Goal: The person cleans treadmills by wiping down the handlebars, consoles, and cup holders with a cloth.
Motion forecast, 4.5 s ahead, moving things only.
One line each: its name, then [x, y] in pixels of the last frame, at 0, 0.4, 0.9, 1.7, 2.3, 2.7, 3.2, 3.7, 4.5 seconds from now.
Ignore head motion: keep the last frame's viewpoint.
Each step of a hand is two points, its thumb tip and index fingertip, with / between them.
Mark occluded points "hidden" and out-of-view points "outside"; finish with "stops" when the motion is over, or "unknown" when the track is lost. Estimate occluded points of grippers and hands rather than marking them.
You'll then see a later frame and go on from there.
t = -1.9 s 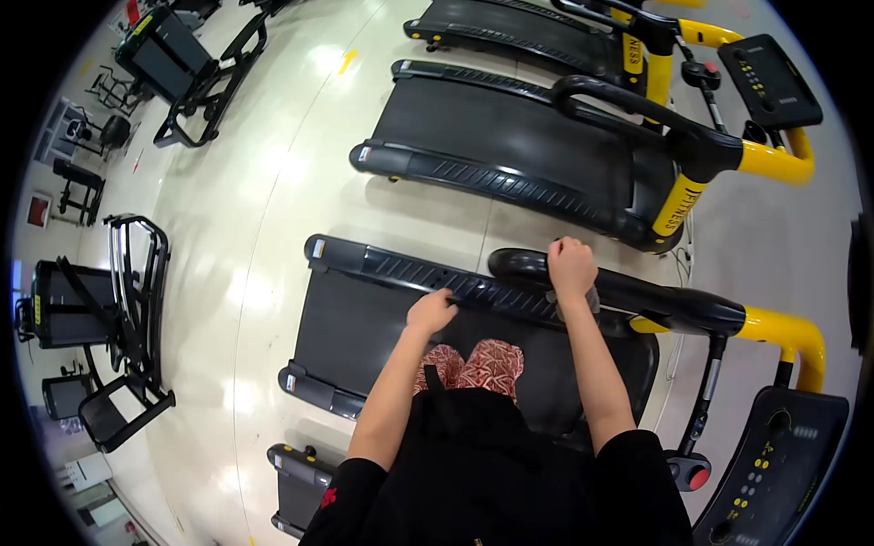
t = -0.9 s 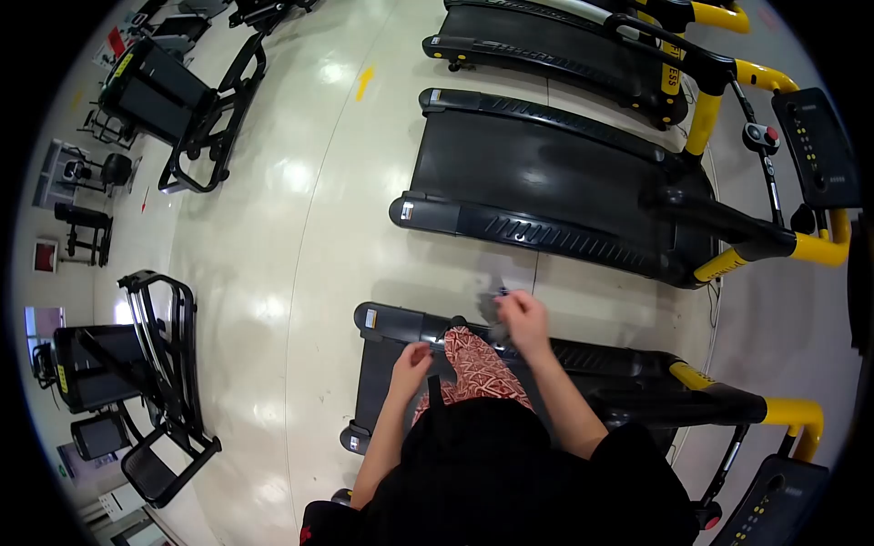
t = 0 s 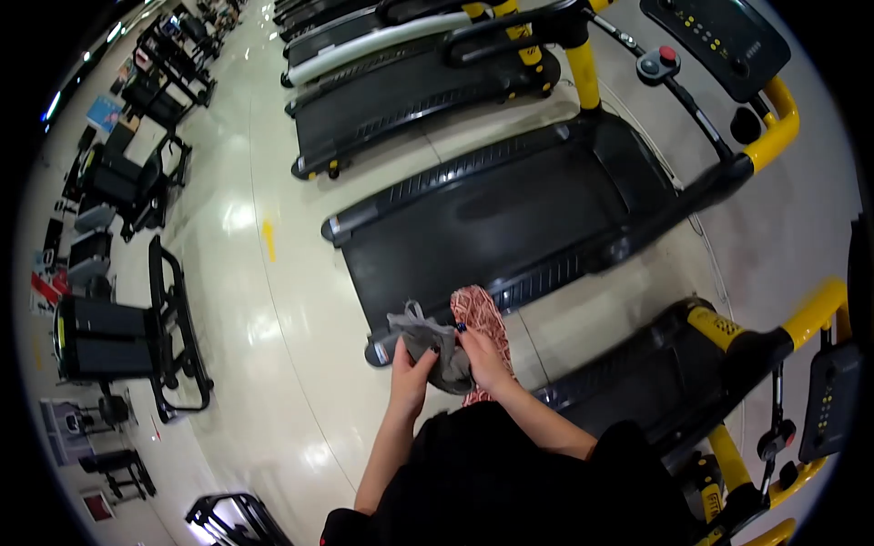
grey cleaning cloth: [437, 347] [432, 140] [516, 46] [479, 20] [486, 24] [481, 31] [463, 36] [465, 35] [505, 25]
left hand: [433, 349]/[424, 326] [439, 141]/[421, 128] [499, 39]/[500, 35] [463, 29]/[455, 24] [489, 38]/[480, 22] [483, 40]/[475, 24] [466, 45]/[457, 30] [467, 46]/[456, 30] [511, 34]/[502, 18]
right hand: [459, 332]/[446, 336] [455, 153]/[458, 155] [536, 57]/[540, 59] [496, 11]/[493, 7] [501, 22]/[490, 12] [490, 36]/[480, 26] [470, 39]/[462, 31] [472, 36]/[462, 27] [516, 27]/[507, 16]

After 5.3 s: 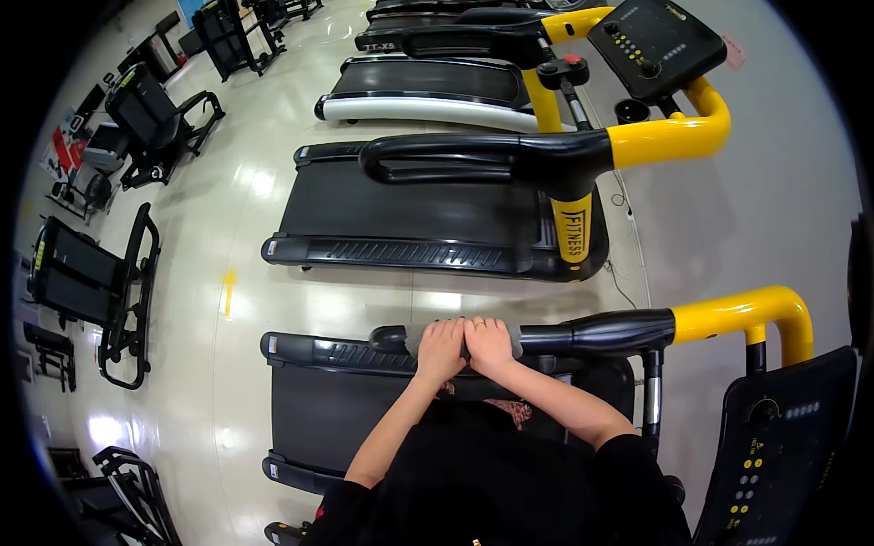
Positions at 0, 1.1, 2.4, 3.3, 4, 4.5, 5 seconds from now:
grey cleaning cloth: [463, 341] [443, 340] [646, 336] [578, 339] [651, 328] [607, 344] [635, 342]
left hand: [461, 354]/[463, 320] [447, 356]/[444, 323] [644, 343]/[657, 319] [563, 351]/[580, 333] [625, 342]/[641, 316] [598, 359]/[611, 341] [628, 352]/[646, 334]
right hand: [475, 351]/[468, 326] [458, 353]/[453, 326] [653, 347]/[665, 326] [560, 353]/[583, 339] [640, 335]/[654, 319] [600, 361]/[617, 347] [634, 353]/[652, 341]

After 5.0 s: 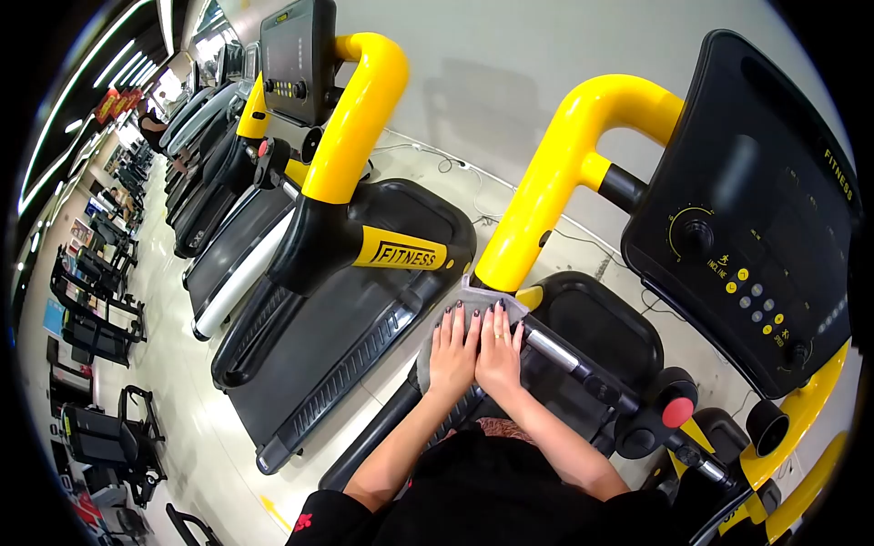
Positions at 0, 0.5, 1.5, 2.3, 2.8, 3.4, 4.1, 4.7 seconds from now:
grey cleaning cloth: [471, 332] [471, 329] [468, 340] [454, 345] [433, 371] [385, 419] [341, 464] [384, 426]
left hand: [476, 345]/[474, 315] [476, 344]/[475, 315] [471, 358]/[474, 331] [461, 351]/[448, 330] [431, 388]/[423, 367] [383, 443]/[372, 421] [341, 490]/[327, 477] [400, 426]/[383, 419]
right hand: [481, 342]/[488, 312] [477, 337]/[492, 308] [476, 347]/[492, 311] [441, 370]/[450, 333] [408, 404]/[418, 368] [354, 447]/[355, 428] [323, 471]/[341, 472] [381, 418]/[384, 410]

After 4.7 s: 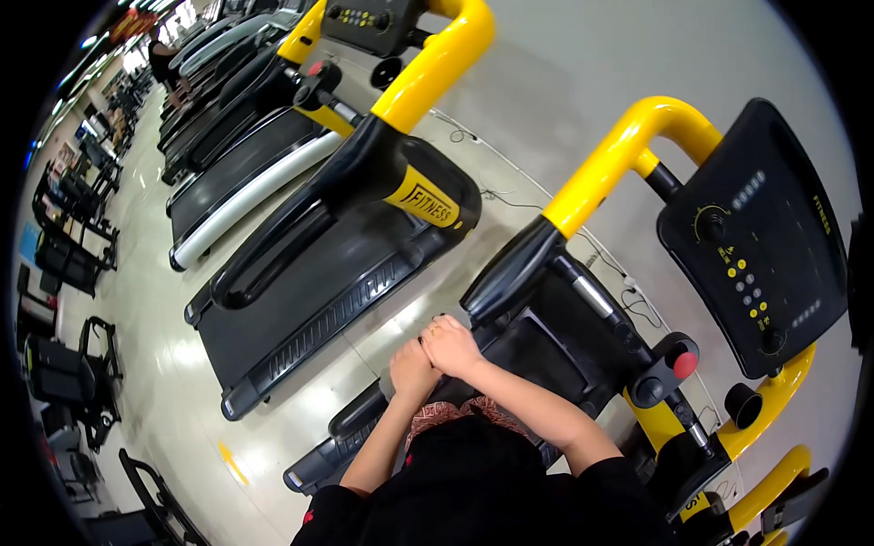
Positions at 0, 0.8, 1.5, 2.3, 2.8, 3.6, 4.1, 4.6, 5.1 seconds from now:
grey cleaning cloth: [426, 355] [415, 361] [366, 400] [367, 396] [460, 328] [575, 209] [590, 241] [613, 311] [596, 315]
left hand: [441, 356]/[423, 349] [426, 372]/[396, 360] [361, 426]/[345, 413] [383, 409]/[360, 391] [477, 323]/[462, 297] [583, 218]/[587, 188] [597, 235]/[613, 231] [609, 313]/[627, 295] [585, 299]/[591, 292]
right hand: [427, 345]/[430, 338] [397, 353]/[412, 356] [346, 413]/[352, 413] [381, 406]/[368, 390] [486, 320]/[480, 308] [578, 250]/[589, 223] [605, 284]/[634, 263] [620, 315]/[626, 296] [600, 328]/[610, 307]

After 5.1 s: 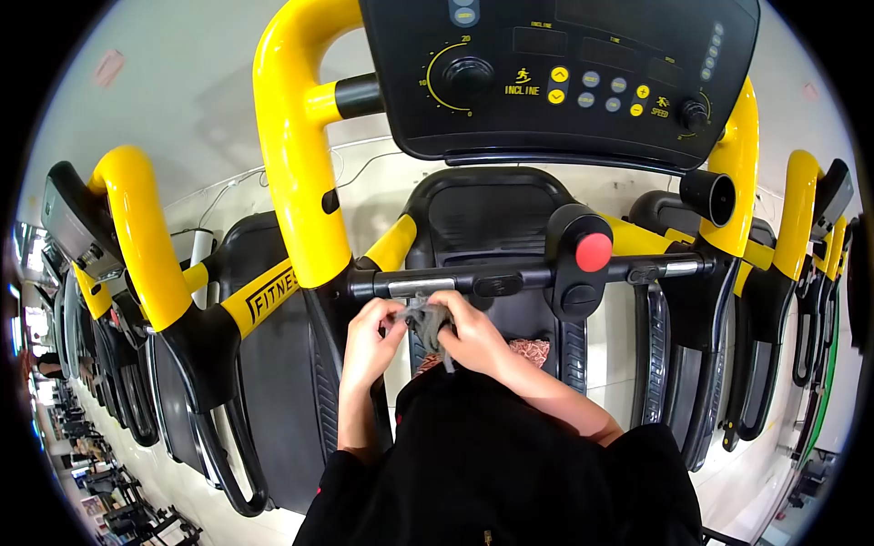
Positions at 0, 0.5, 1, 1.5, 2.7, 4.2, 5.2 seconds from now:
grey cleaning cloth: [426, 325] [413, 285] [409, 283] [414, 281] [407, 279] [420, 283] [433, 293]
left hand: [400, 324]/[399, 310] [397, 272]/[390, 238] [418, 317]/[405, 288] [416, 299]/[411, 262] [424, 313]/[410, 280] [421, 282]/[415, 270] [417, 301]/[420, 300]
right hand: [445, 329]/[434, 300] [434, 256]/[423, 226] [423, 322]/[413, 290] [424, 298]/[419, 264] [425, 309]/[419, 278] [433, 288]/[433, 274] [436, 302]/[437, 304]

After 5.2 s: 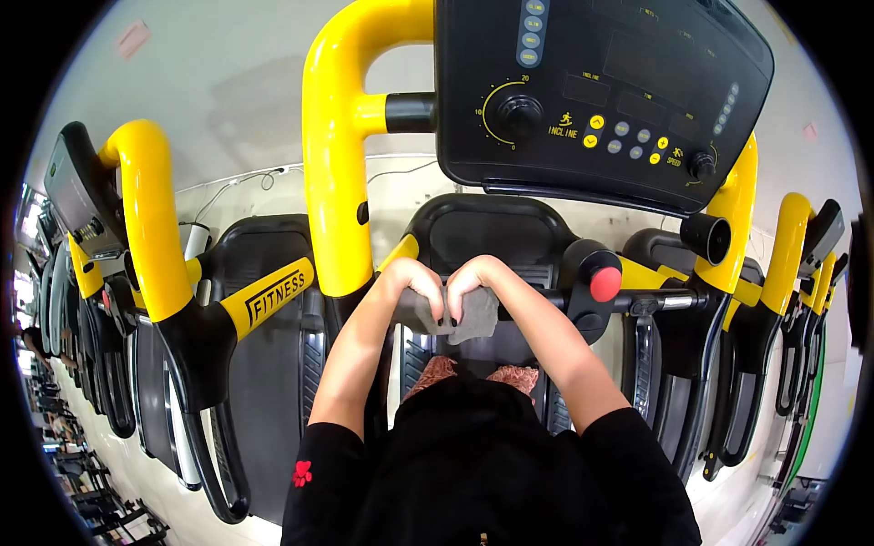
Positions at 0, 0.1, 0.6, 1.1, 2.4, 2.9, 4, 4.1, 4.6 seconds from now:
grey cleaning cloth: [451, 313] [450, 313] [448, 315] [443, 311] [446, 324] [458, 301] [469, 298] [469, 300] [508, 301]
left hand: [437, 319]/[437, 319] [438, 319]/[439, 320] [438, 322]/[436, 317] [447, 308]/[437, 286] [439, 322]/[438, 318] [464, 310]/[469, 286] [456, 326]/[468, 301] [455, 328]/[469, 303] [520, 348]/[531, 315]
right hand: [454, 322]/[453, 324] [454, 321]/[453, 322] [460, 324]/[458, 316] [461, 318]/[460, 303] [468, 323]/[465, 313] [480, 305]/[477, 285] [480, 327]/[480, 301] [477, 337]/[476, 307] [518, 347]/[534, 314]

